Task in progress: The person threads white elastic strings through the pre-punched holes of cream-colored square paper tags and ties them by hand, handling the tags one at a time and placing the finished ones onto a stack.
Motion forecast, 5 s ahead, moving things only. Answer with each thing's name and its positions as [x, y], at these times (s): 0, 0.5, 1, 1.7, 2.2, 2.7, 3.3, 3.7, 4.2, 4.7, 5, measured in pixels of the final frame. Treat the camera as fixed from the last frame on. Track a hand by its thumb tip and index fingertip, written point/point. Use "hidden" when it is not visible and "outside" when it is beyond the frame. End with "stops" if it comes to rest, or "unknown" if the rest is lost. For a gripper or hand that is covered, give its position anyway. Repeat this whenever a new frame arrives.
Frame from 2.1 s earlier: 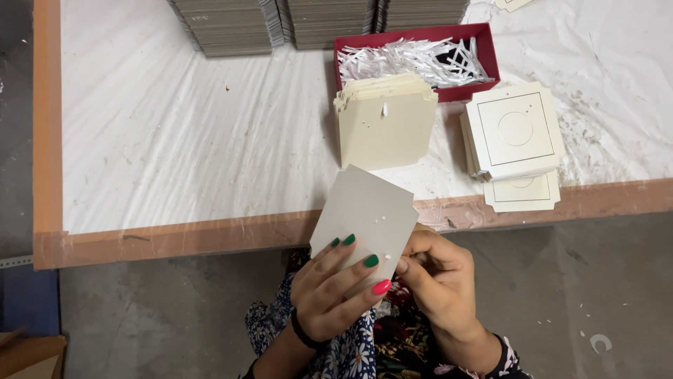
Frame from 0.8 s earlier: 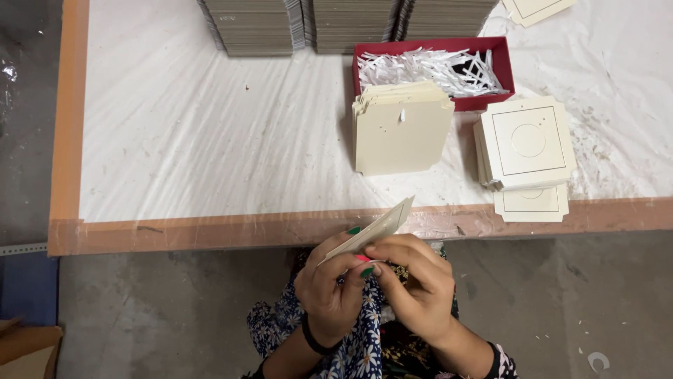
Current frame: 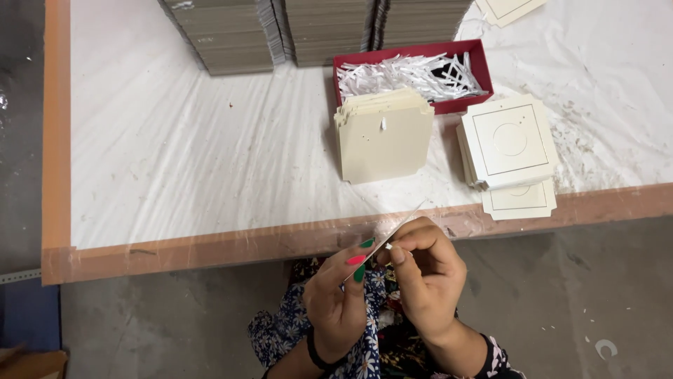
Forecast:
cream square paper tag: [385, 242] [394, 230] [360, 214] [348, 210] [376, 224] [392, 248] [372, 225] [401, 206] [392, 149] stops
white elastic string: [388, 246] [389, 251] [396, 246] [386, 253] [378, 259] [400, 253] [413, 263] [402, 193] [392, 131] stops
left hand: [360, 270]/[357, 256] [371, 271]/[371, 265] [391, 284]/[392, 272] [378, 249]/[363, 248] [363, 255]/[359, 252] [387, 259]/[381, 255] [395, 263]/[387, 257] [402, 252]/[401, 242] [410, 223]/[401, 189] [395, 220]/[392, 199] [390, 218]/[388, 201]
right hand: [394, 248]/[396, 249] [396, 247]/[397, 249] [414, 259]/[402, 251] [388, 260]/[387, 250] [391, 259]/[389, 255] [401, 261]/[399, 258] [401, 275]/[409, 263] [431, 203]/[433, 202] [435, 85]/[444, 61] [437, 81]/[433, 76] [447, 70]/[441, 59]

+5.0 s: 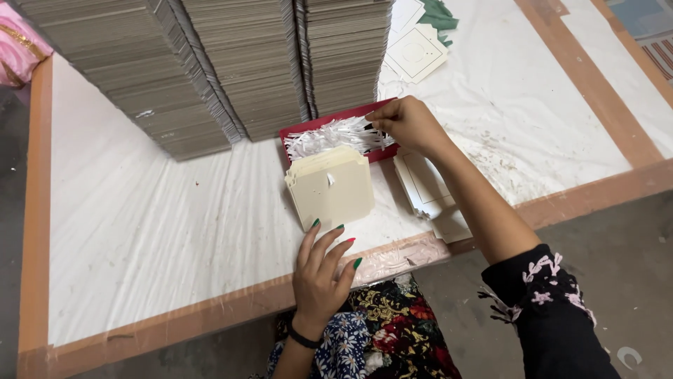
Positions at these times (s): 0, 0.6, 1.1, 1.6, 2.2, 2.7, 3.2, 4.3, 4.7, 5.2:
cream square paper tag: [426, 181] [426, 181] [426, 181] [426, 181] [426, 181] [426, 181] [429, 176] [350, 256] [349, 253] [357, 258]
white elastic string: [369, 125] [360, 264] [373, 271] [366, 288] [361, 293] [354, 288] [433, 135] [354, 289] [347, 287] [351, 295]
left hand: [353, 259]/[348, 244] [369, 281]/[366, 285] [369, 293]/[362, 291] [370, 292]/[352, 267] [355, 293]/[352, 286] [342, 289]/[336, 283] [299, 289]/[306, 275] [332, 287]/[326, 270] [341, 290]/[331, 272] [344, 292]/[336, 283]
right hand: [375, 125]/[369, 118] [383, 260]/[371, 236] [377, 267]/[375, 269] [376, 293]/[373, 283] [360, 299]/[362, 285] [368, 283]/[365, 280] [433, 137]/[435, 137] [360, 289]/[360, 284] [355, 289]/[354, 280] [353, 302]/[352, 279]

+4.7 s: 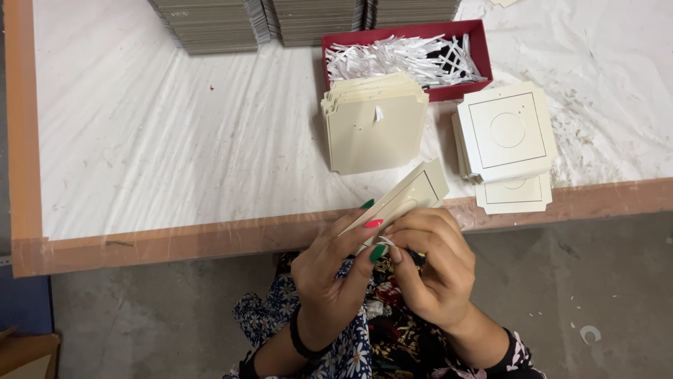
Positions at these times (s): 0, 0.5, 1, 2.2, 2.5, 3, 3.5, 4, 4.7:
cream square paper tag: [397, 204] [409, 213] [419, 215] [389, 178] [378, 182] [396, 210] [402, 220] [360, 217] [389, 142]
white elastic string: [385, 242] [393, 253] [403, 248] [422, 231] [410, 245] [399, 251] [405, 254] [402, 268] hidden
left hand: [377, 244]/[370, 222] [380, 247]/[373, 235] [378, 248]/[371, 232] [402, 266]/[405, 247] [402, 243]/[387, 235] [381, 249]/[370, 242] [389, 251]/[383, 245] [380, 267]/[370, 256] [403, 201]/[395, 179]
right hand: [392, 246]/[395, 236] [388, 259]/[393, 235] [400, 249]/[402, 242] [421, 241]/[421, 236] [407, 251]/[408, 240] [399, 256]/[399, 246] [403, 263]/[402, 255] [393, 278]/[399, 265] [396, 123]/[404, 108]

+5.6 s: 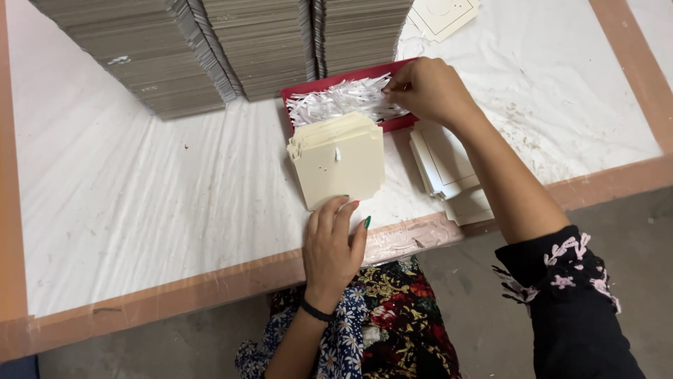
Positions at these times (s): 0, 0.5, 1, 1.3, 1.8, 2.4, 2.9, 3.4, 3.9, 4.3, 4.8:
cream square paper tag: [444, 158] [444, 158] [444, 158] [444, 158] [444, 158] [444, 158] [444, 158] [444, 158] [450, 159] [477, 154] [441, 274]
white elastic string: [387, 97] [390, 225] [372, 275] [378, 283] [369, 284] [365, 283] [369, 286] [455, 135] [439, 155] [426, 172] [407, 196]
left hand: [362, 224]/[353, 204] [368, 247]/[360, 244] [378, 286]/[371, 282] [369, 288]/[365, 283] [365, 292]/[356, 284] [368, 293]/[365, 272] [367, 288]/[363, 276] [369, 276]/[351, 235] [347, 265]/[332, 233] [326, 258]/[316, 228] [395, 284]/[374, 232]
right hand: [391, 97]/[392, 90] [395, 209]/[383, 190] [380, 280]/[380, 238] [385, 278]/[389, 235] [371, 294]/[369, 283] [373, 289]/[368, 283] [371, 291]/[365, 282] [459, 151]/[455, 147] [448, 118]/[451, 110] [464, 110]/[470, 105] [417, 197]/[420, 192]

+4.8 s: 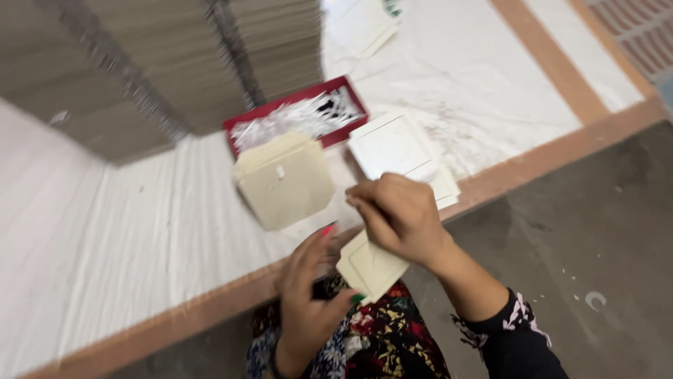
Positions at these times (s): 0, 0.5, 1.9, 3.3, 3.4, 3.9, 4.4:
cream square paper tag: [376, 261] [335, 257] [335, 258] [309, 243] [310, 250] [325, 256] [291, 269]
white elastic string: [348, 197] [340, 273] [340, 265] [324, 293] [326, 292] [333, 292] [337, 300]
left hand: [355, 282]/[328, 236] [317, 278]/[311, 259] [317, 280]/[313, 271] [303, 286]/[296, 285] [302, 289]/[295, 287] [313, 288]/[311, 286] [315, 296]/[309, 292]
right hand: [358, 196]/[358, 191] [341, 272]/[338, 264] [340, 267]/[340, 262] [321, 300]/[318, 285] [325, 296]/[321, 286] [328, 294]/[326, 287] [327, 305]/[326, 289]

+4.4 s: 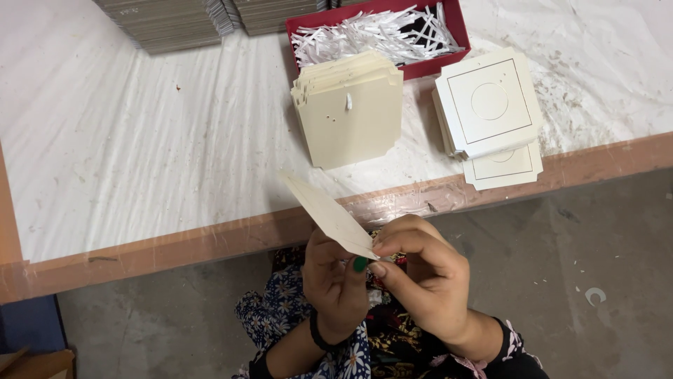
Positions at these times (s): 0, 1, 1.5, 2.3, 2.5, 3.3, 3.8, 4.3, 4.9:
cream square paper tag: [331, 216] [357, 121] [362, 117] stops
white elastic string: [374, 259] [356, 103] [362, 97] stops
white elastic string: hidden hidden hidden hidden [390, 44] [451, 9] [447, 63] [395, 190] [366, 225]
left hand: [362, 256]/[354, 249] [386, 188]/[379, 164] [381, 182]/[377, 167] [370, 183]/[370, 168] [371, 184]/[371, 168] [377, 193]/[377, 184] [388, 211]/[392, 200] [382, 195]/[386, 181] [372, 232]/[388, 231]
right hand: [374, 268]/[378, 252] [370, 78]/[376, 56] [408, 37]/[404, 30] [358, 44]/[337, 47] [394, 40]/[385, 39] [460, 8]/[459, 3] [449, 53]/[444, 51] [415, 183]/[402, 181] [411, 175]/[394, 161]

